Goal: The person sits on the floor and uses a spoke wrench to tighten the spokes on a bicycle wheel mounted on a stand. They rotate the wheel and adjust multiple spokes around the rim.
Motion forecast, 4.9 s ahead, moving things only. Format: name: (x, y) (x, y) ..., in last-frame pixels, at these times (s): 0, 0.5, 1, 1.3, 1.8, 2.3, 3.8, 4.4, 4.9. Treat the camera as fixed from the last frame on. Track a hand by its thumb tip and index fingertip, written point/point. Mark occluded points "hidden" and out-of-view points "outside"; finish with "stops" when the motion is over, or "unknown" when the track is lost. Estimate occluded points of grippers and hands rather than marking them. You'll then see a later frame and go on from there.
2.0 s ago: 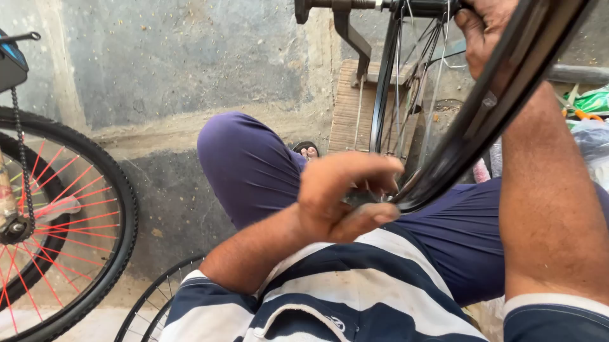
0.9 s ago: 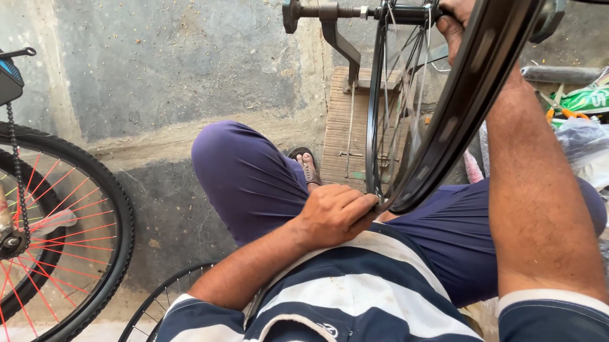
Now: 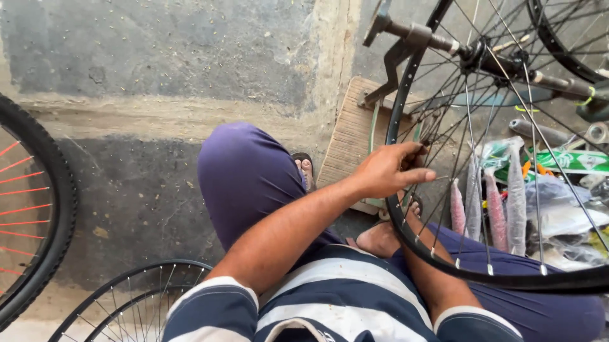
black spoked bicycle wheel without tire: (500, 123) (507, 139) (505, 137) (507, 134) (501, 138) (507, 139) (520, 113) (501, 137) (509, 134)
small round metal spoke wrench: hidden (448, 189) (430, 193) (429, 193) (410, 183) (406, 186) (422, 201) (404, 180) (412, 195)
left hand: (432, 177)/(419, 150) (418, 164)/(422, 156) (425, 165)/(428, 159) (424, 164)/(428, 161) (423, 162)/(425, 158) (422, 160)/(428, 153) (419, 215)/(435, 202) (406, 191)/(415, 171) (422, 209)/(418, 195)
right hand: (369, 180)/(375, 173) (451, 187)/(448, 180) (423, 191)/(423, 180) (425, 189)/(423, 180) (416, 193)/(411, 176) (412, 192)/(410, 172) (419, 228)/(430, 225) (420, 231)/(431, 230) (434, 234)/(452, 237)

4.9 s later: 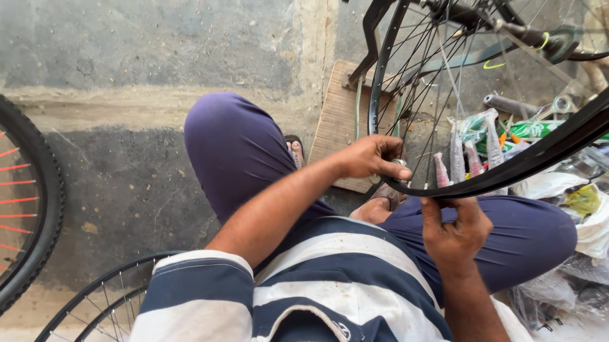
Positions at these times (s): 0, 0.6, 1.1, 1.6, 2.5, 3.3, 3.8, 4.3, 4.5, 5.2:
black spoked bicycle wheel without tire: (481, 85) (488, 78) (479, 84) (472, 97) (471, 99) (472, 98) (476, 91) (475, 101) (473, 102) (477, 91)
small round metal spoke wrench: (400, 164) (399, 169) (395, 164) (392, 161) (391, 163) (393, 162) (403, 175) (390, 161) (395, 151) (380, 153)
left hand: (409, 175)/(405, 165) (402, 181)/(412, 168) (424, 145)/(407, 104) (411, 143)/(400, 98) (418, 141)/(405, 105) (417, 137)/(397, 103) (426, 141)/(400, 117) (406, 119)/(396, 109) (394, 128)/(395, 118) (388, 130)/(392, 120)
right hand: (422, 191)/(439, 190) (438, 199)/(438, 187) (395, 144)/(396, 138) (395, 168)/(393, 152) (397, 171)/(406, 155) (398, 164)/(394, 153) (416, 176)/(403, 157) (395, 160)/(390, 149) (398, 153)/(395, 141) (377, 159)/(381, 143)

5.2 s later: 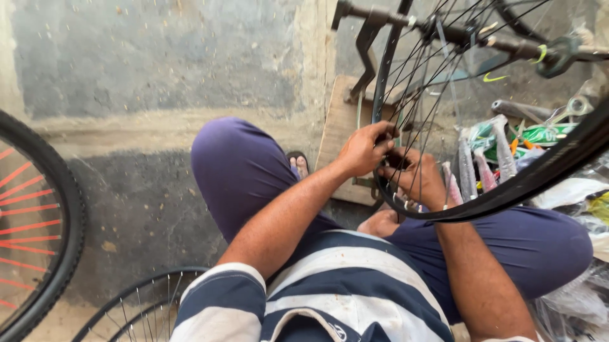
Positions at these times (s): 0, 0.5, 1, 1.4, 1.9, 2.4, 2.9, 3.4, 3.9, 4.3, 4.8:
black spoked bicycle wheel without tire: (481, 100) (473, 112) (449, 123) (452, 126) (455, 105) (470, 103) (462, 91) (457, 103) (466, 106) (472, 104) (484, 84)
small round metal spoke wrench: (384, 165) (390, 144) (411, 143) (408, 153) (400, 173) (403, 184) (404, 164) (404, 142) (407, 177) (405, 178) hidden
left hand: (392, 142)/(395, 132) (414, 228)/(412, 198) (368, 208)/(372, 191) (368, 206)/(372, 191) (409, 150)/(410, 135) (410, 168)/(404, 155) (421, 180)/(406, 166) (409, 152)/(406, 140) (406, 187)/(415, 167) (405, 189)/(419, 172) (418, 186)/(408, 166)
right hand: (382, 172)/(385, 156) (392, 139)/(396, 132) (414, 141)/(419, 133) (413, 152)/(418, 140) (406, 174)/(401, 164) (409, 181)/(407, 167) (398, 194)/(403, 189) (407, 202)/(414, 200) (423, 213)/(432, 207) (425, 213)/(440, 210) (417, 211)/(426, 206)

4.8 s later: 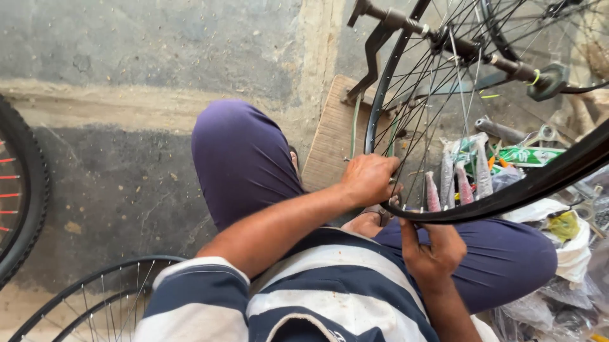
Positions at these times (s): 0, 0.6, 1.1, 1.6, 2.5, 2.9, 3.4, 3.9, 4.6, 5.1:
black spoked bicycle wheel without tire: (481, 100) (467, 118) (467, 127) (476, 109) (467, 121) (467, 122) (467, 123) (467, 122) (454, 129) (431, 135)
small round metal spoke wrench: hidden hidden hidden (397, 190) (382, 178) (381, 177) (398, 167) hidden hidden hidden
left hand: (405, 192)/(396, 172) (408, 194)/(399, 171) (407, 196)/(397, 173) (394, 202)/(396, 184) (394, 160)/(396, 152) (403, 146)/(394, 118) (404, 153)/(397, 123) (407, 158)/(398, 128) (390, 156)/(386, 127) (377, 155)/(374, 128)
right hand: (405, 215)/(414, 211) (384, 205)/(390, 204) (384, 205)/(391, 209) (407, 198)/(408, 185) (379, 182)/(389, 174) (386, 176)/(384, 164) (399, 166)/(398, 158) (385, 164)/(387, 161) (370, 164)/(369, 150) (358, 162)/(365, 150)

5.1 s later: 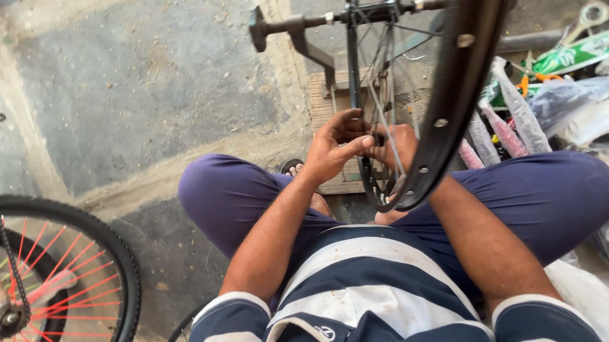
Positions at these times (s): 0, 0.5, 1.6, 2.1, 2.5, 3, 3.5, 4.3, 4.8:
black spoked bicycle wheel without tire: (419, 95) (425, 97) (433, 93) (430, 89) (435, 92) (432, 76) (449, 58) outside outside
small round metal spoke wrench: hidden hidden hidden hidden (398, 151) (390, 150) (396, 152) (392, 165) (393, 166)
left hand: (368, 141)/(361, 112) (368, 140)/(359, 110) (368, 133)/(356, 114) (370, 202)/(370, 186) (370, 202)/(367, 186) (370, 128)/(367, 116) (393, 139)/(394, 119) (385, 164)/(401, 156) (392, 166)/(411, 145)
right hand: (362, 149)/(367, 135) (365, 151)/(367, 135) (370, 142)/(364, 125) (403, 145)/(401, 138) (390, 150)/(390, 153) (395, 153)/(390, 138) (394, 150)/(395, 139) (399, 182)/(405, 174) (393, 182)/(401, 170)

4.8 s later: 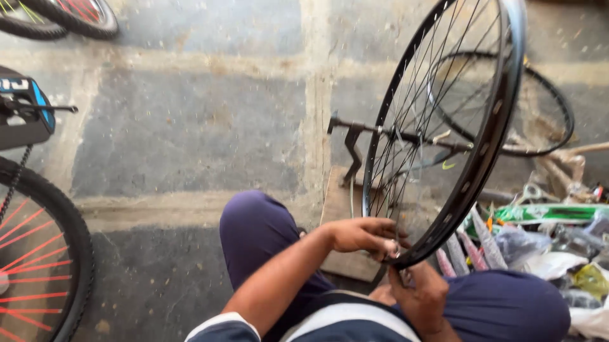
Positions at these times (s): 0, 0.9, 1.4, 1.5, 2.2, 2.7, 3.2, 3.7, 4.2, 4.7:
black spoked bicycle wheel without tire: (442, 133) (439, 175) (435, 181) (435, 181) (435, 182) (443, 167) (443, 184) (440, 189) stops
small round metal spoke wrench: (393, 250) (388, 230) (390, 247) (392, 247) (394, 259) (396, 254) (395, 255) (388, 241) stops
left hand: (395, 247)/(408, 238) (388, 222)/(391, 216) (391, 246)/(393, 239) (394, 245)/(398, 239) (395, 249)/(408, 251) (397, 254)/(413, 247) (392, 221)/(384, 207) (397, 222)/(387, 198) stops
right hand: (391, 265)/(401, 254) (398, 271)/(404, 266) (400, 272)/(408, 267) (402, 273)/(410, 267) (408, 274)/(417, 267) (410, 276)/(417, 270) (400, 262)/(397, 248) (392, 248)/(390, 232) (387, 249)/(384, 235) (386, 248)/(385, 238)

